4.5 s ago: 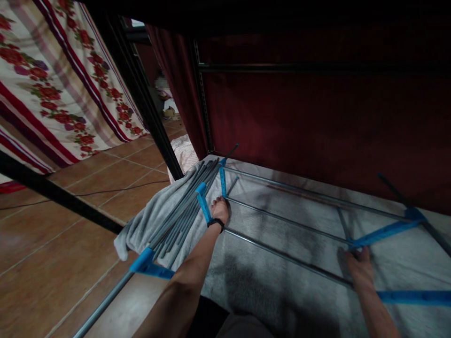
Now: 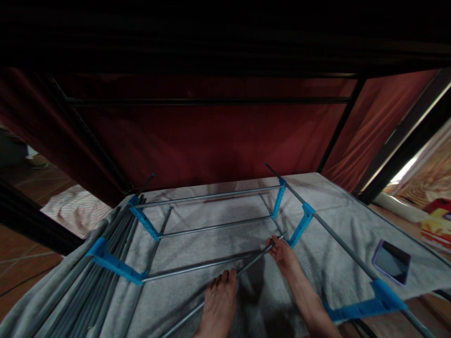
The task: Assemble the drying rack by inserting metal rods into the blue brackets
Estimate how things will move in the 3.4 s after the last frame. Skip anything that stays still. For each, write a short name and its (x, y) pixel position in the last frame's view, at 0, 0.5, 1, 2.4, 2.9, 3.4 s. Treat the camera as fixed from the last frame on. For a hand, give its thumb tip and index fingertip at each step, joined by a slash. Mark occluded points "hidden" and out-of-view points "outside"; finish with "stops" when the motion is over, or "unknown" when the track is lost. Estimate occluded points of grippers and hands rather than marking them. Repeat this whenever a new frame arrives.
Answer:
grey metal rod: (225, 283) (214, 276) (210, 255) (210, 245) (210, 244) (206, 239)
left hand: (221, 289)/(232, 275) (220, 273)/(225, 266) (217, 255)/(223, 251) (194, 251)/(200, 244) (195, 250)/(197, 251) (195, 245)/(200, 242)
right hand: (273, 237)/(274, 239) (274, 222)/(281, 225) (276, 222)/(284, 227) (271, 223)/(273, 225) (268, 225)/(269, 228) (270, 219)/(274, 216)

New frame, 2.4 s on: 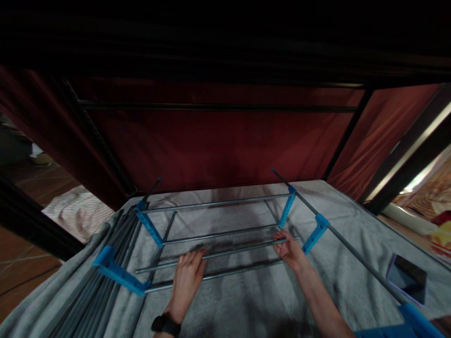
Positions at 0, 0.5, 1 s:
right hand: (279, 232)/(281, 234) (276, 234)/(277, 237) (279, 228)/(282, 225)

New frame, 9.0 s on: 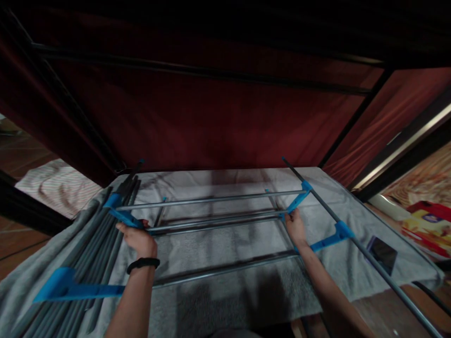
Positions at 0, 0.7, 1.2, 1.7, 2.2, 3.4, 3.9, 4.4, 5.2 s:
grey metal rod: (222, 219) (222, 224) (225, 230) (227, 226) stops
drying rack frame with blue brackets: (225, 244) (230, 252) (230, 251) (229, 250) (230, 250) hidden hidden hidden hidden
left hand: (119, 225)/(142, 223) (124, 227)/(150, 228) unknown
right hand: (286, 214)/(288, 214) (236, 234)/(232, 224) (207, 234)/(193, 232) (196, 235)/(189, 230) (197, 230)/(190, 225) (155, 228)/(147, 220) (153, 227)/(149, 219) (150, 231)/(146, 221) (148, 230)/(147, 223)

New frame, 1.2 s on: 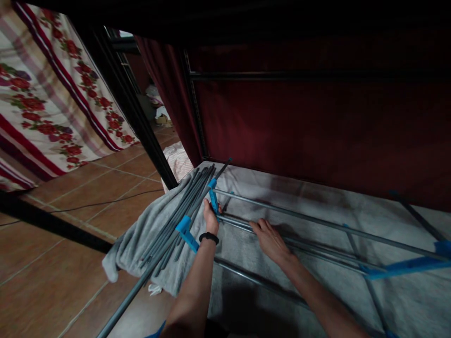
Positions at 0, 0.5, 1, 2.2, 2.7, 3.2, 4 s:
grey metal rod: (282, 238) (286, 236) (286, 234) (288, 232) (290, 233) (286, 233) (286, 233)
right hand: (263, 233)/(249, 225) (253, 229)/(247, 222) (256, 225)/(249, 218) (225, 208)/(220, 199) (224, 207)/(221, 199) stops

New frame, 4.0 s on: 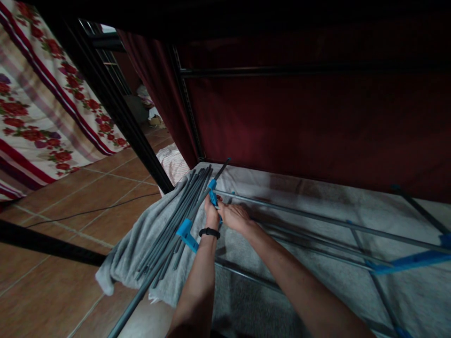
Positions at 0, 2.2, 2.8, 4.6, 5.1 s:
right hand: (219, 211)/(217, 205) (227, 220)/(222, 214) (227, 219)/(224, 217) (304, 256)/(297, 247) unknown

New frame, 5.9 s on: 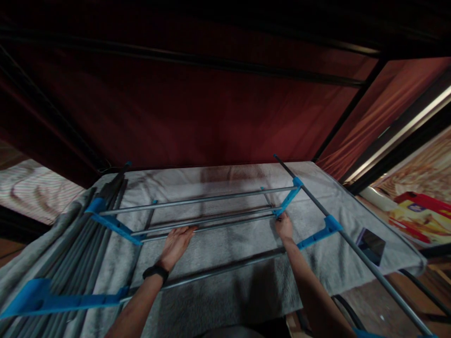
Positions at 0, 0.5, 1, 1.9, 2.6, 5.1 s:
left hand: (192, 234)/(197, 230) (192, 234)/(198, 230) (197, 233)/(197, 235) (197, 230)/(195, 236) (198, 230)/(196, 236) (141, 248)/(141, 246)

